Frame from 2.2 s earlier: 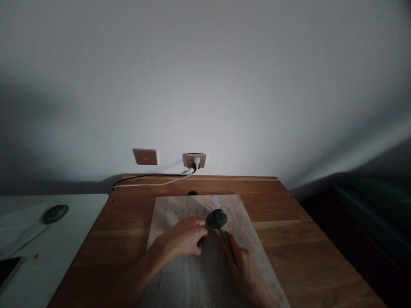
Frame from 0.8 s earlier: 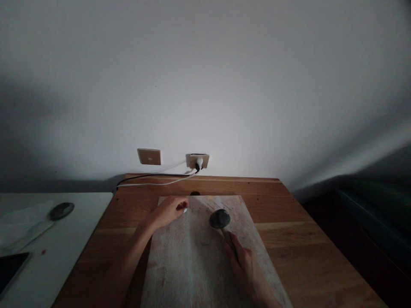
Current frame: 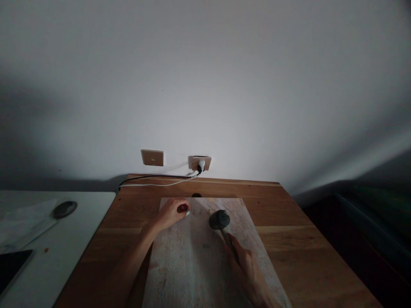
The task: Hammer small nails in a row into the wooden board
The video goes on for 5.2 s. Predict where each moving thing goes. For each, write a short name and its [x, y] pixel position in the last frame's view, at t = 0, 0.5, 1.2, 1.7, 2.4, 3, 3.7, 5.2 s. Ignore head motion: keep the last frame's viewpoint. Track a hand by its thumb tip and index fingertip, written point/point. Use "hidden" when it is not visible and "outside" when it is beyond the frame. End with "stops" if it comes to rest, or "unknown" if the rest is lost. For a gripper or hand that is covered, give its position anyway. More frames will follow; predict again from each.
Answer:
black rubber mallet with pale handle: [222, 229] [199, 214] [196, 213] [196, 214] stops
left hand: [183, 213]/[189, 213] [182, 214]/[192, 207] stops
right hand: [226, 244]/[222, 235] [204, 227]/[198, 220] [200, 227]/[195, 220] [200, 227]/[196, 220] stops

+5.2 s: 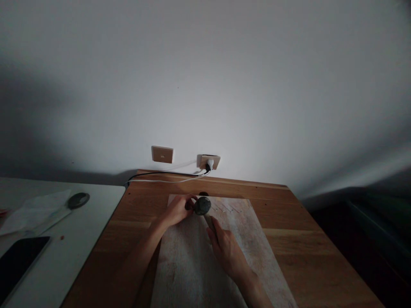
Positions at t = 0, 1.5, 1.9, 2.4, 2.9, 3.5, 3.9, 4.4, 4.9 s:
black rubber mallet with pale handle: [206, 215] [227, 230] stops
small metal nail: [210, 243] [210, 243] [210, 243] [198, 222] [187, 205] stops
left hand: [189, 211]/[200, 201] [192, 211]/[199, 202] [201, 225]/[203, 224] [211, 248]/[214, 246] [183, 208]/[186, 210] [184, 210]/[188, 214] [185, 209]/[192, 210] [187, 209]/[190, 211] [186, 209]/[188, 211]
right hand: [209, 228]/[204, 219] [233, 246]/[227, 235] stops

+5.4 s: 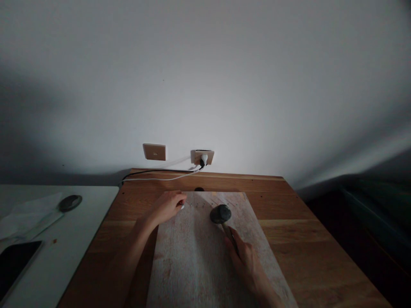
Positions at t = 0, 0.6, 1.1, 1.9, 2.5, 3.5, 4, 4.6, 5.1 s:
black rubber mallet with pale handle: [223, 224] [224, 224] [223, 224] [224, 223] [223, 224] [192, 209] [192, 208] [213, 225] [229, 240]
left hand: [180, 205]/[182, 208] [181, 205]/[183, 207] [181, 206]/[184, 207] [182, 208]/[186, 200] [181, 206]/[185, 202] [177, 209]/[186, 196] stops
right hand: [229, 238]/[223, 229] [229, 237]/[223, 229] [228, 237]/[223, 229] [228, 237]/[222, 229] [228, 237]/[223, 229] [196, 222]/[192, 214] [197, 222]/[192, 213] [212, 236]/[210, 230] unknown

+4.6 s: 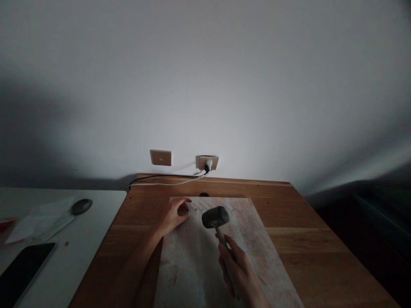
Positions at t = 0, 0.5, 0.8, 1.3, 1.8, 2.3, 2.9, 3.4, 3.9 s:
black rubber mallet with pale handle: [219, 231] [235, 246] [246, 257] [244, 260] [240, 262] stops
left hand: [184, 214]/[191, 203] [186, 214]/[192, 203] [187, 213]/[192, 203] [188, 213]/[191, 205] [187, 213]/[191, 205] [187, 212]/[191, 205] [177, 224]/[179, 213] [151, 267]/[153, 254] [158, 266]/[159, 254]

